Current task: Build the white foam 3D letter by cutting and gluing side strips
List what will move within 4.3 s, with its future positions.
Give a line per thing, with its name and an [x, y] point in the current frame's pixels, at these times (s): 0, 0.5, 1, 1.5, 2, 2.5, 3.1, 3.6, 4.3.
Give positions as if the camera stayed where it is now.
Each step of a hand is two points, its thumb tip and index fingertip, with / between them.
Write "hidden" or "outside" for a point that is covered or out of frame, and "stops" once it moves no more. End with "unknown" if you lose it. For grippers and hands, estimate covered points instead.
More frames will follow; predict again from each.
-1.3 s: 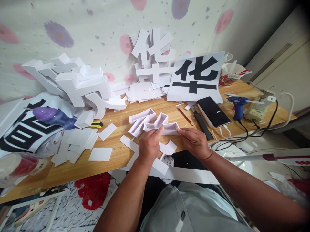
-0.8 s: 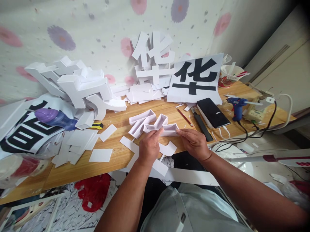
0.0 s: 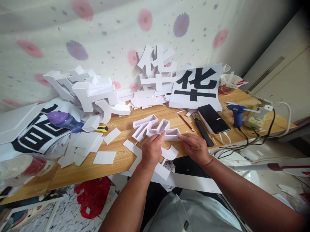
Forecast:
right hand: [183, 139]/[177, 136] [183, 139]/[177, 137] [184, 139]/[177, 137] [182, 140]/[179, 134] [181, 138]/[180, 138] [181, 138]/[179, 138] [181, 139]/[179, 140] [181, 140]/[182, 145] [181, 142]/[180, 143]

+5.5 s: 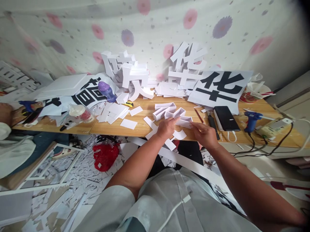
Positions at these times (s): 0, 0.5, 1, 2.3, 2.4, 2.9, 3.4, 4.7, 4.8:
left hand: [172, 124]/[179, 117] [172, 124]/[178, 116] [171, 122]/[177, 115] [162, 148]/[164, 142] [165, 150]/[166, 144] [155, 140]/[155, 136] [156, 141]/[156, 137] [167, 147]/[168, 139] [167, 147]/[168, 139]
right hand: [192, 126]/[189, 123] [196, 205]/[178, 194] unknown

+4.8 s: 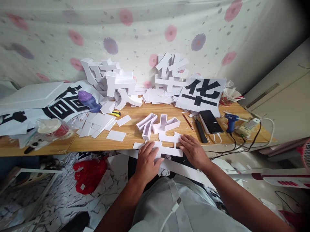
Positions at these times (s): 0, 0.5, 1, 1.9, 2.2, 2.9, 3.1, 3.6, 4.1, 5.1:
small white foam rectangle: [116, 135] [116, 135] [116, 135] [116, 135] [116, 135] [116, 135] [116, 135] [116, 135] [119, 139] [156, 180]
long white foam strip: [169, 165] [169, 165] [169, 165] [169, 165] [169, 165] [162, 164] [163, 164] [159, 175] [154, 171] [152, 171]
left hand: [161, 157]/[160, 149] [161, 158]/[160, 149] [161, 157]/[161, 147] [171, 149]/[173, 140] [157, 153]/[159, 149] [143, 167]/[142, 158] [148, 168]/[149, 155] [134, 164]/[134, 162] [126, 146]/[123, 137] [160, 192]/[155, 167]
right hand: [181, 147]/[177, 139] [180, 147]/[178, 138] [181, 150]/[178, 141] [181, 149]/[177, 141] [189, 151]/[185, 148] [194, 178]/[190, 167] [197, 182]/[190, 167] [199, 181]/[192, 168] [196, 178]/[190, 170] [174, 180]/[166, 171]

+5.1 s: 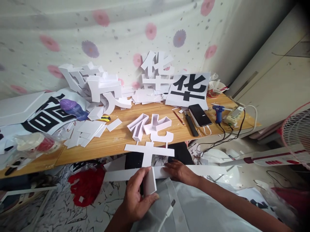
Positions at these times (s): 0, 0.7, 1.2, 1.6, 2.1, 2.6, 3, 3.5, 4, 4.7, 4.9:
small white foam rectangle: [150, 181] [170, 171] [182, 162] [196, 142] [175, 172] [189, 144] [170, 158] [163, 158] [167, 158] [158, 166] [157, 175]
left hand: [154, 193]/[148, 169] [177, 185]/[169, 161] [154, 162]/[152, 173] [133, 154]/[132, 149] [167, 173]/[170, 174] [137, 158]/[136, 162] [162, 162]/[161, 155] [157, 157]/[158, 161] [153, 156]/[157, 165] [152, 165]/[151, 175] [148, 168]/[146, 180]
right hand: [172, 177]/[163, 169] [175, 170]/[169, 154] [189, 161]/[187, 155] [200, 145]/[204, 144] [179, 173]/[180, 174] [197, 143]/[198, 143] [178, 159]/[179, 161] [183, 150]/[181, 154] [179, 152]/[184, 163] [186, 145]/[186, 145] [181, 150]/[182, 145]

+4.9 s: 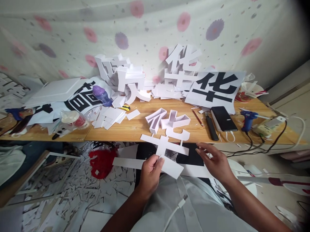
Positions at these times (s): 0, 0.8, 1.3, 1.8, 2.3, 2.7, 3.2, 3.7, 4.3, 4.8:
small white foam rectangle: [171, 168] [151, 168] [160, 170] [162, 167] [163, 163] [164, 164] [164, 164] [165, 165] [162, 166] [157, 169]
left hand: [163, 159]/[159, 169] [150, 157]/[149, 153] [165, 156]/[166, 155] [166, 155]/[167, 150] [169, 151]/[170, 145] [171, 152]/[172, 143] [171, 151]/[172, 144] [171, 151]/[172, 146] [167, 147]/[167, 150] [160, 151]/[160, 154]
right hand: [198, 150]/[199, 145] [182, 149]/[180, 150] [182, 152]/[181, 152] [183, 155]/[182, 151] [186, 151]/[185, 147] [188, 150]/[187, 146] [187, 149]/[186, 145] [187, 149]/[186, 145] [184, 150]/[184, 147] [181, 152]/[178, 148]

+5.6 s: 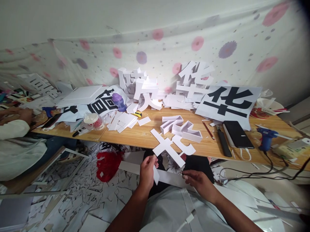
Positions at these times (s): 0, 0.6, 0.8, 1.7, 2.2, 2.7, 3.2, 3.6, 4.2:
small white foam rectangle: [155, 174] [183, 179] [187, 169] [158, 152] [158, 148] [155, 139] [162, 135] [174, 133] [179, 136]
left hand: [156, 154]/[156, 158] [184, 167]/[188, 164] [179, 159]/[179, 157] [164, 156]/[156, 148] [163, 152]/[157, 144] [159, 143]/[154, 136] [165, 136]/[166, 136] [174, 134]/[177, 134] [176, 137]/[178, 137]
right hand: [184, 175]/[180, 175] [185, 185]/[185, 189] [190, 176]/[194, 186] [196, 157]/[192, 149] [197, 157]/[193, 152] [194, 162]/[188, 154] [195, 163]/[189, 156] stops

